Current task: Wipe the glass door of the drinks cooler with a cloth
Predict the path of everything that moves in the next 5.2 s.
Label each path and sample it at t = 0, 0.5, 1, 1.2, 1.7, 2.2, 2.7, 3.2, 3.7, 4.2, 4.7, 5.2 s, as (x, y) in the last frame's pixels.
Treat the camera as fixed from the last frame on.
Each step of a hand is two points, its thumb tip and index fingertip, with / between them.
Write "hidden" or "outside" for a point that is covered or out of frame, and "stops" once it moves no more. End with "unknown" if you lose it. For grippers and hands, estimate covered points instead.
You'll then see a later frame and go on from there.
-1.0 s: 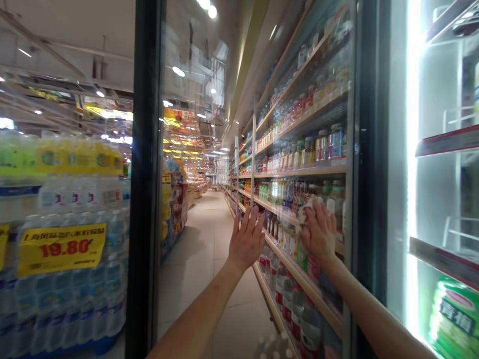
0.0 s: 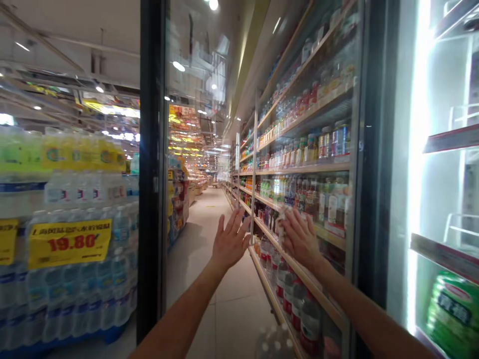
small white cloth: (287, 223) (284, 229) (273, 231) (271, 200) (263, 206) (258, 220) (250, 225) (246, 225) (241, 229) (227, 229) (226, 218) (239, 212)
left hand: (248, 234)/(251, 217) (248, 235)/(250, 218) (234, 224)/(233, 207) (231, 224)/(230, 207) (228, 229)/(229, 213) (228, 233)/(228, 217) (227, 237)/(227, 219) (216, 221)/(214, 204) (214, 225)/(213, 207) (212, 231)/(212, 214) (211, 234)/(212, 216) (253, 223)/(253, 208)
right hand: (286, 234)/(279, 220) (282, 240)/(276, 226) (273, 243)/(266, 228) (269, 212)/(265, 197) (262, 218)/(257, 204) (257, 229)/(251, 217) (248, 238)/(241, 226) (243, 238)/(236, 225) (239, 241)/(232, 229) (226, 241)/(218, 227) (226, 228)/(219, 213) (271, 212)/(276, 191)

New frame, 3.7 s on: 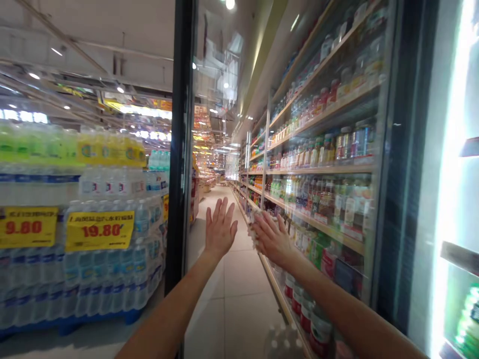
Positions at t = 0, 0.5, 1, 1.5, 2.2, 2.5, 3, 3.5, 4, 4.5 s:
small white cloth: (260, 225) (246, 224) (246, 214) (258, 208) (274, 223) (232, 201) (232, 201) (221, 199) (228, 199) (262, 196)
left hand: (234, 220)/(233, 203) (232, 225)/(233, 209) (231, 228)/(233, 211) (272, 220)/(273, 206) (283, 244)/(293, 235) (248, 212)/(249, 197) (245, 209)/(247, 195) (236, 206)/(238, 192) (240, 207)/(243, 193) (273, 210)/(278, 197)
right hand: (258, 237)/(251, 225) (245, 236)/(238, 222) (245, 224)/(239, 209) (290, 211)/(296, 190) (294, 209)/(299, 191) stops

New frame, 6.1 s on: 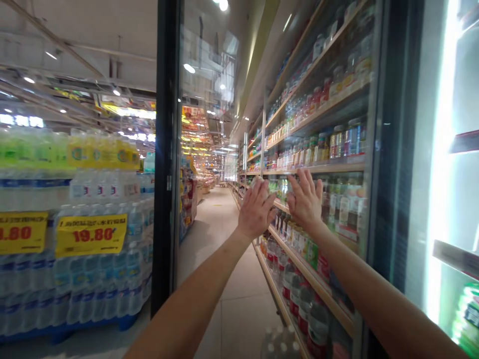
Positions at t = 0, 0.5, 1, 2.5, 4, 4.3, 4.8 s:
small white cloth: (259, 191) (238, 179) (240, 176) (257, 180) (222, 197) (237, 199) (226, 197)
left hand: (275, 208)/(276, 192) (254, 192)/(252, 173) (251, 185)/(250, 168) (270, 187)/(268, 170) (234, 206)/(236, 190) (249, 213)/(251, 197) (238, 207)/(238, 191)
right hand: (289, 194)/(288, 176) (288, 194)/(288, 176) (308, 190)/(317, 170) (323, 201)/(332, 181) (287, 198)/(292, 178) (278, 206)/(277, 187) (270, 210)/(274, 191)

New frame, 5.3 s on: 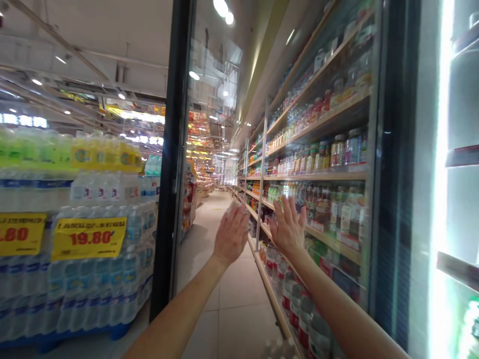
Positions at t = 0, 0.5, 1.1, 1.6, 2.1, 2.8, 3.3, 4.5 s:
small white cloth: (237, 215) (238, 220) (244, 223) (234, 208) (226, 195) (232, 187) (235, 196) (247, 218)
left hand: (244, 227)/(248, 212) (245, 234)/(251, 219) (248, 235)/(257, 220) (240, 224)/(246, 208) (237, 206)/(239, 190) (242, 195)/(242, 178) (245, 206)/(247, 189) (254, 234)/(260, 219)
right hand: (272, 219)/(273, 201) (271, 221)/(272, 203) (272, 221)/(272, 203) (272, 221)/(272, 203) (275, 220)/(275, 202) (286, 212)/(290, 194) (289, 214)/(292, 196) (284, 225)/(290, 204)

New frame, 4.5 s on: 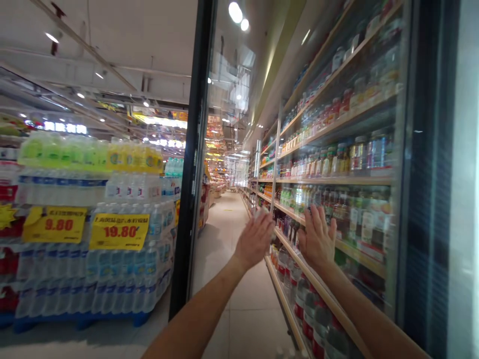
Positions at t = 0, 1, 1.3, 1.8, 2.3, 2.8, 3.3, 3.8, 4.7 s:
small white cloth: (261, 221) (242, 225) (250, 214) (253, 205) (275, 201) (280, 202) (299, 204) (315, 218) (305, 237)
left hand: (268, 238)/(275, 224) (247, 237)/(253, 222) (261, 228)/(262, 212) (264, 218)/(266, 202) (286, 215)/(288, 198) (293, 217)/(295, 200) (309, 223)/(312, 207) (323, 235)/(330, 220) (305, 252)/(317, 241)
right hand: (299, 230)/(305, 210) (290, 240)/(293, 219) (291, 233)/(290, 213) (296, 230)/(298, 210) (314, 221)/(321, 200) (324, 223)/(333, 203) (331, 224)/(343, 204) (342, 226)/(352, 207) (329, 235)/(336, 216)

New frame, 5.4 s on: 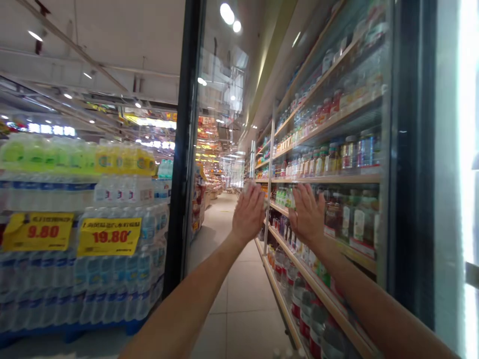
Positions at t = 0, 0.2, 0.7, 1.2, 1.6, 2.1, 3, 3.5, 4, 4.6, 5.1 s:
small white cloth: (252, 195) (260, 206) (238, 194) (246, 199) (253, 222) (258, 231) (267, 225) (287, 224) (269, 195) (272, 205) (272, 216)
left hand: (264, 209)/(267, 193) (266, 221)/(271, 206) (247, 203)/(248, 186) (254, 212)/(256, 196) (259, 236)/(266, 221) (265, 251)/(272, 234) (270, 238)/(275, 222) (292, 236)/(299, 219) (280, 216)/(283, 197) (286, 228)/(290, 212) (284, 239)/(289, 223)
right hand: (289, 208)/(292, 188) (286, 210)/(286, 192) (287, 211)/(287, 192) (287, 212)/(287, 193) (286, 212)/(287, 193) (287, 213)/(288, 194) (289, 214)/(288, 195) (306, 215)/(306, 196) outside (306, 231)/(308, 212) (308, 233)/(309, 213)

